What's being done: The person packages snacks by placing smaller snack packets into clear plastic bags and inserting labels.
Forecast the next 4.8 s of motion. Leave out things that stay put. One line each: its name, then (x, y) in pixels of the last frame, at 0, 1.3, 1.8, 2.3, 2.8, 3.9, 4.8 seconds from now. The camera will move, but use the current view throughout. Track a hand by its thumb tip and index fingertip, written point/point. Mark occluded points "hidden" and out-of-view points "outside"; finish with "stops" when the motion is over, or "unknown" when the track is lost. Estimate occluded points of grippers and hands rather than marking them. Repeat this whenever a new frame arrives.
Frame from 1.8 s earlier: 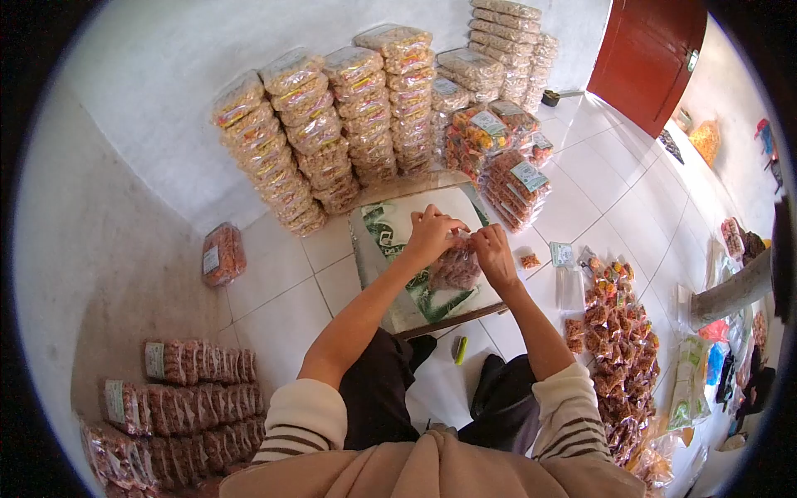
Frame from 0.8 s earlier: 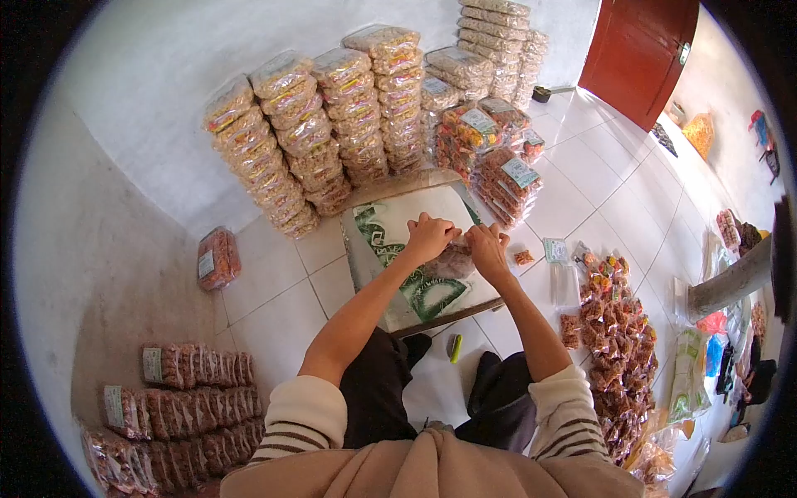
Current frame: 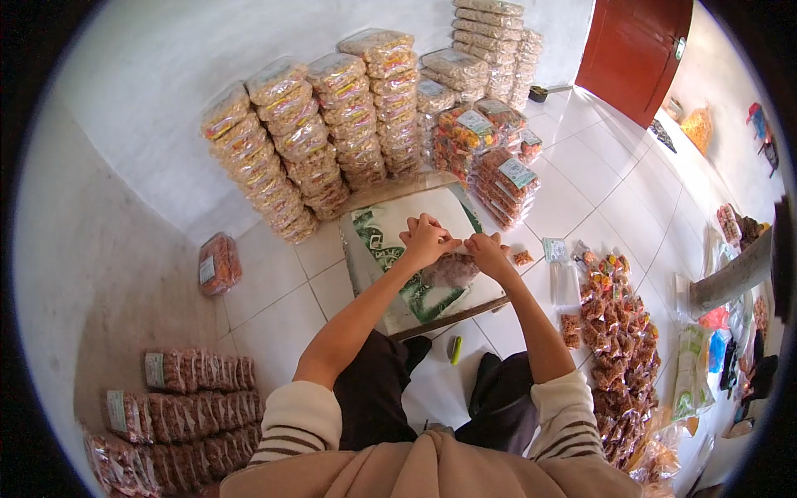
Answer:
filled snack bag with label: (450, 270) (449, 268) (448, 269) (449, 271) (452, 268) (436, 280) (437, 273)
left hand: (460, 245)/(447, 243) (444, 251)/(447, 244) (447, 254)/(447, 246) (453, 262)/(450, 248) (456, 254)/(452, 246) (436, 311)/(434, 316) (442, 308)/(440, 308)
right hand: (463, 244)/(466, 250) (471, 259)/(463, 247) (466, 252)/(463, 250) (466, 251)/(463, 249) (468, 250)/(464, 247) (450, 316)/(448, 316) (450, 341)/(466, 339)

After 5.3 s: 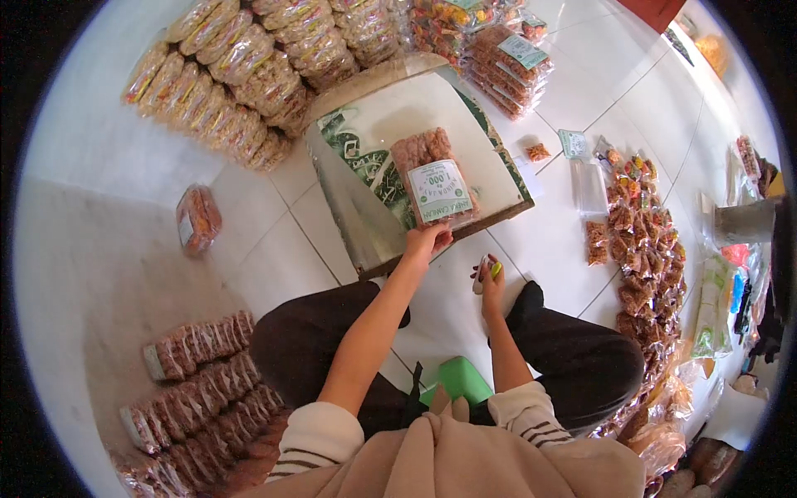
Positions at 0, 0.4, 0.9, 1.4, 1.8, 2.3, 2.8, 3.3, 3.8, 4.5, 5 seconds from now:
filled snack bag with label: (433, 181) (439, 196) (441, 207) (440, 205) (437, 205) (439, 202) (439, 202) (461, 218) (603, 194) (586, 113) (584, 75)
green stapler: (491, 270) (473, 273) (459, 273) (459, 274) (457, 272) (468, 290) (464, 276) stops
left hand: (445, 224)/(445, 225) (450, 241)/(448, 240) (446, 255)/(443, 256) (451, 252)/(451, 257) (453, 247)/(453, 248) (460, 278)/(465, 288) (416, 228)/(397, 224) (463, 233)/(462, 225) (601, 190)/(584, 172) (587, 115)/(561, 109) (594, 93)/(567, 74)
right hand: (487, 262)/(484, 257) (483, 259)/(465, 265) (458, 255)/(454, 261) (455, 253)/(452, 253) (457, 251)/(453, 250) (477, 277)/(466, 282) (492, 212)/(490, 205) (476, 219)/(483, 217) (641, 229)/(609, 195) (614, 139)/(607, 137) (608, 89)/(603, 89)

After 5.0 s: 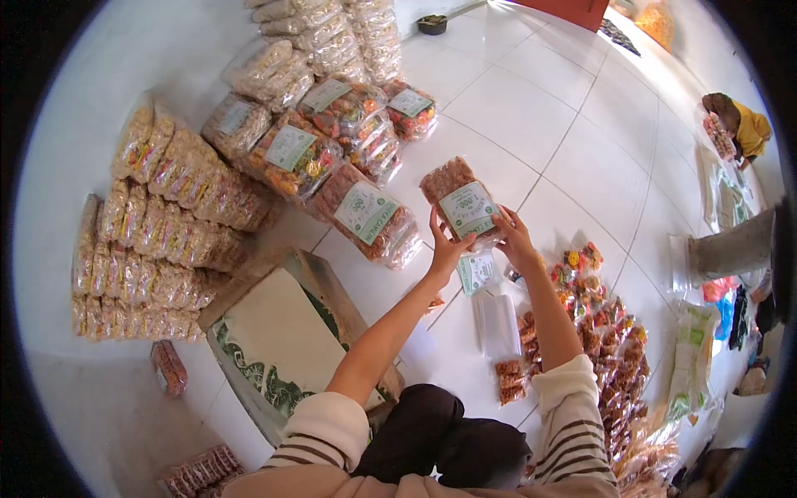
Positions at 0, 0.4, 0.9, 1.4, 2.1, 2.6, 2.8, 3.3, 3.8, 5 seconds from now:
filled snack bag with label: (462, 203) (440, 202) (417, 191) (434, 212) stops
clear plastic bag: hidden hidden hidden (505, 330) (491, 345) (471, 378) (420, 452) (339, 487) (229, 431) (259, 461)
left hand: (473, 234)/(439, 209) (451, 221)/(436, 208) (451, 234)/(437, 215) (486, 307)/(489, 285) (492, 334)/(490, 332) (412, 399)/(411, 395) (373, 450)/(371, 452) (303, 480)/(295, 467) (224, 460)/(230, 450) (249, 475)/(230, 468)
right hand: (497, 215)/(497, 207) (467, 211)/(475, 205) (444, 217)/(446, 195) (561, 326)/(561, 322) (511, 343)/(511, 338) (547, 408)/(545, 359) outside/(470, 446) outside (312, 427)/(339, 401) (241, 474)/(244, 473)

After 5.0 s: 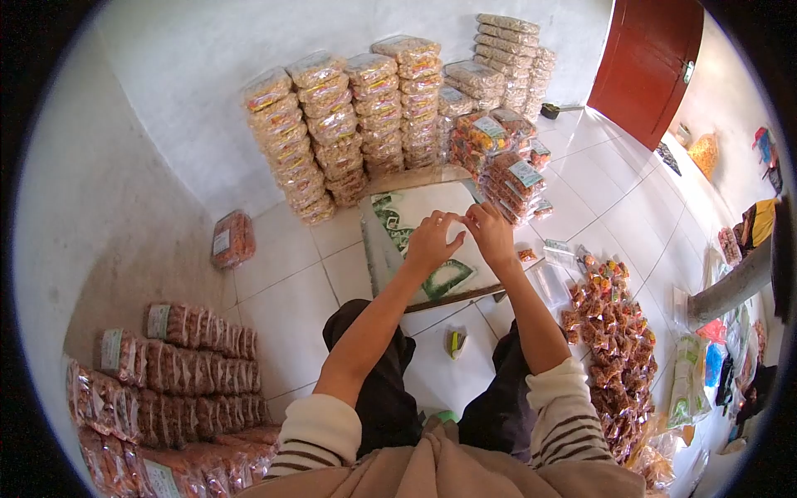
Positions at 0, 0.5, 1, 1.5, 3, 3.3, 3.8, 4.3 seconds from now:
bunch of small snack packets: hidden hidden hidden hidden (598, 331) (589, 340) (585, 327) (619, 296)
left hand: (460, 233)/(457, 214) (442, 215)/(448, 208) (423, 238)/(440, 227) (452, 278)/(449, 259) (598, 336)/(600, 327) (589, 342)/(589, 335) (579, 321)/(575, 315) (618, 276)/(624, 285)
right hand: (466, 220)/(471, 219) (496, 209)/(485, 204) (472, 256)/(463, 241) (493, 280)/(498, 263) (598, 345)/(612, 332) (590, 349)/(599, 337) (592, 341)/(603, 336) (633, 307)/(642, 294)

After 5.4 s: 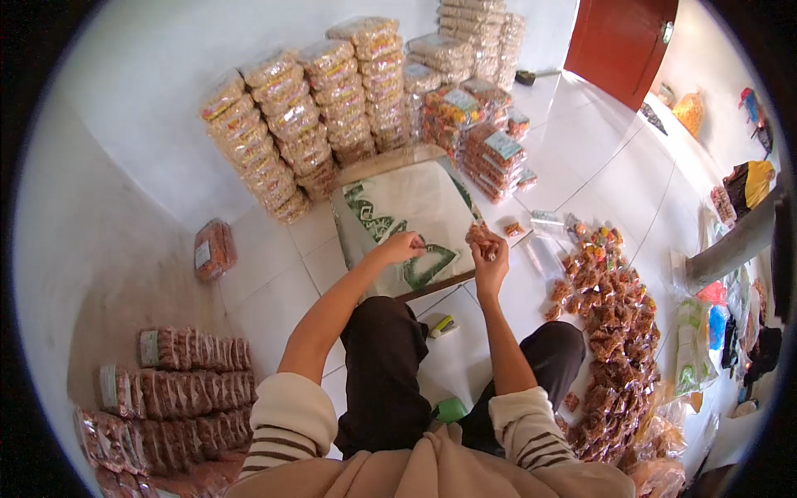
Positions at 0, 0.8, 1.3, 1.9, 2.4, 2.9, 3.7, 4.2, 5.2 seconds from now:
clear plastic bag: (417, 218) (433, 219) (434, 215) (430, 211) (428, 217) (430, 235) (417, 240) (429, 237) (415, 236)
bunch of small snack packets: (482, 240) (455, 249) (453, 243) (449, 237) (438, 236) (429, 221) (411, 203) (426, 210) (424, 215)
left hand: (427, 253)/(423, 246) (438, 240)/(439, 238) (446, 240)/(450, 233) (432, 228)/(436, 226) (440, 225)/(420, 224) (431, 249)/(422, 230) (405, 232)/(402, 222) (417, 218)/(412, 211) (566, 302)/(574, 290)
right hand: (471, 248)/(482, 238) (453, 260)/(459, 251) (446, 253)/(453, 244) (460, 241)/(460, 240) (438, 241)/(448, 230) (429, 228)/(430, 207) (412, 208)/(418, 195) (417, 244)/(421, 221) (573, 311)/(581, 311)

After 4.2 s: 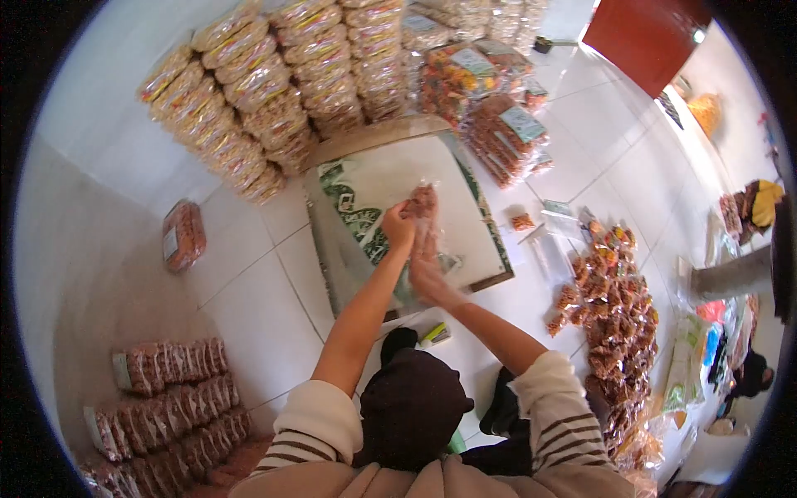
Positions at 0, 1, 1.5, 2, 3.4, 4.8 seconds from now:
clear plastic bag: (423, 237) (407, 234) (407, 234) (407, 234) (414, 249) (419, 243)
bunch of small snack packets: hidden (578, 307) (590, 303) (616, 296) (461, 354) (425, 279)
left hand: (409, 212)/(405, 201) (572, 314)/(582, 302) (589, 295)/(581, 286) (625, 303)/(615, 281) (419, 331)/(412, 323) (394, 223)/(392, 225)
right hand: (409, 251)/(415, 223) (577, 322)/(585, 322) (605, 321)/(603, 320) (622, 317)/(624, 304) (456, 356)/(465, 342) (420, 288)/(430, 265)

